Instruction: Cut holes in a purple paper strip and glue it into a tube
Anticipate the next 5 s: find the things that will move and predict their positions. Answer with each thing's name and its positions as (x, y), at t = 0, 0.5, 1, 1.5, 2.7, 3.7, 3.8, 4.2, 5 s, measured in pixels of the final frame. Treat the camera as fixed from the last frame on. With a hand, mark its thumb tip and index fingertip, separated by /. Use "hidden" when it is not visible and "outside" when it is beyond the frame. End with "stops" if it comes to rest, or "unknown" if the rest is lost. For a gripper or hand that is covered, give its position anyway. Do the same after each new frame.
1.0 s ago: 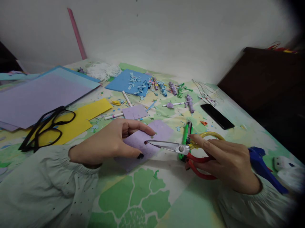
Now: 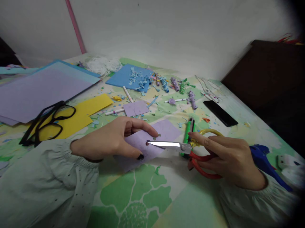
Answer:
scissors with red and yellow handles: (189, 149) (188, 151) (188, 151) (194, 143) (158, 135) stops
purple paper strip with holes: (148, 140) (149, 142) (149, 142) (150, 137) (174, 148) (178, 158) (178, 159) (178, 161) (180, 184)
left hand: (141, 153)/(156, 138) (142, 154)/(155, 138) (142, 155)/(156, 139) (144, 148)/(155, 129) (156, 161)/(158, 165) (175, 172)/(175, 168) (175, 171)/(176, 164) (177, 175)/(178, 164) (179, 160)/(185, 163)
right hand: (193, 153)/(190, 135) (192, 160)/(185, 139) (190, 159)/(185, 137) (190, 155)/(186, 133) (182, 172)/(165, 145) (199, 140)/(194, 140) (202, 140)/(197, 137) (195, 143)/(192, 143) (188, 165)/(180, 160)

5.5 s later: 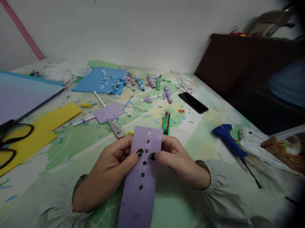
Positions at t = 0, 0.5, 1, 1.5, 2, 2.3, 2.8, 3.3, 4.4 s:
scissors with red and yellow handles: (121, 136) (121, 136) (121, 136) (121, 136) (121, 136) (120, 136) (118, 137) (116, 137) (109, 134)
purple paper strip with holes: (142, 175) (144, 168) (146, 170) (149, 173) (148, 172) (139, 159) (141, 156) (170, 120) (153, 137)
green utility knife: (166, 125) (166, 125) (166, 125) (166, 125) (166, 125) (166, 125) (166, 125) (166, 125) (173, 125)
left hand: (142, 151)/(149, 145) (140, 147)/(143, 146) (140, 149)/(141, 151) (142, 153)/(143, 157) (142, 151)/(144, 153) (136, 137)/(136, 133) (133, 135)/(137, 135) (148, 166)/(136, 158) (145, 166)/(150, 159)
right hand: (153, 158)/(146, 150) (144, 159)/(142, 153) (146, 161)/(145, 155) (150, 162)/(149, 159) (151, 164)/(147, 161) (148, 156)/(146, 152) (146, 155)/(144, 150) (173, 116)/(174, 112) (174, 123)/(166, 116)

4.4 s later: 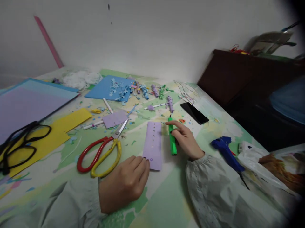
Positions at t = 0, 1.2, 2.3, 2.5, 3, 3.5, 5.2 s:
purple paper strip with holes: (153, 145) (147, 143) (146, 143) (146, 143) (146, 143) (146, 143) (138, 152)
green utility knife: (172, 136) (183, 125) (183, 146) (186, 147) (187, 150) (186, 155) (184, 144)
left hand: (144, 172)/(150, 166) (153, 180)/(157, 169) (159, 196)/(156, 174) (160, 195)/(156, 173) (160, 195)/(158, 172) (162, 194)/(157, 172) (134, 139)/(136, 135)
right hand: (174, 133)/(166, 126) (178, 125)/(174, 124) (154, 156)/(151, 155) (155, 157)/(152, 156) (154, 157)/(152, 157) (155, 157)/(153, 159) (156, 159)/(152, 157)

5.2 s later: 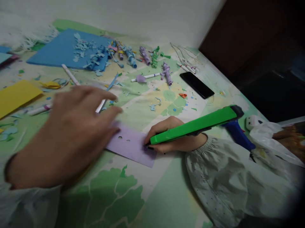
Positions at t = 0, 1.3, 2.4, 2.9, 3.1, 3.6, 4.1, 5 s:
purple paper strip with holes: (126, 141) hidden (126, 155) (140, 176) (142, 175) (142, 174) (142, 177) (137, 166)
green utility knife: (194, 127) (198, 124) (197, 121) (194, 124) (195, 124) (195, 122) (194, 121) (193, 124)
right hand: (152, 150)/(146, 146) (153, 145)/(147, 144) (155, 144)/(150, 143) (155, 146)/(149, 143) (158, 148)/(150, 144) (156, 148)/(151, 143) (155, 146)/(152, 143) (146, 144)/(144, 141)

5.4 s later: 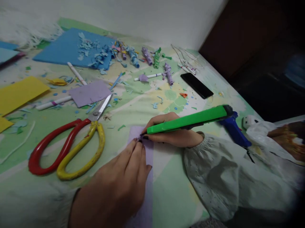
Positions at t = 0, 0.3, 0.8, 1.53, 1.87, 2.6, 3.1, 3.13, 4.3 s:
purple paper strip with holes: (148, 179) (151, 182) (150, 180) (162, 172) (163, 170) (165, 168) (171, 161) (171, 161) (173, 160)
green utility knife: (187, 121) (189, 120) (193, 119) (190, 120) (193, 120) (195, 119) (193, 120) stops
left hand: (146, 167)/(147, 154) (149, 168)/(147, 146) (148, 165)/(147, 147) (136, 131)/(133, 135) (135, 131)/(131, 139) (135, 131)/(131, 138) (138, 136)/(130, 146) (139, 135)/(130, 146) (140, 133)/(133, 142)
right hand: (147, 138)/(144, 136) (148, 137)/(145, 136) (148, 136)/(146, 136) (147, 139)/(146, 137) (149, 138)/(148, 137) (150, 137)/(151, 137) (149, 143)/(148, 141) (149, 142)/(149, 141) (151, 145)/(151, 144)

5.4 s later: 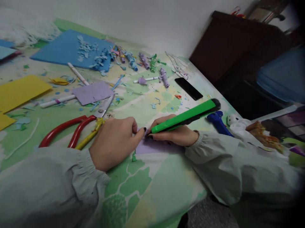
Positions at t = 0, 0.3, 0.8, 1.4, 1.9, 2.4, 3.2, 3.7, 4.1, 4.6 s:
purple paper strip with holes: (160, 146) (153, 147) (152, 146) (154, 125) stops
green utility knife: (184, 117) (195, 126) (196, 122) (196, 123) (198, 123) (199, 125) (203, 129) (204, 131) (206, 133) (203, 125)
left hand: (141, 129)/(135, 136) (140, 129)/(135, 133) (140, 128)/(134, 135) (142, 131)/(133, 140) (142, 132)/(133, 140) (141, 135)/(131, 147) (143, 135)/(130, 146) stops
right hand: (149, 136)/(152, 137) (151, 137)/(155, 139) (151, 137)/(157, 140) (152, 136)/(155, 138) (152, 137)/(155, 139) (151, 140)/(155, 143) (152, 142)/(156, 146) (151, 140)/(157, 145) (151, 141)/(158, 145) (154, 130)/(156, 134)

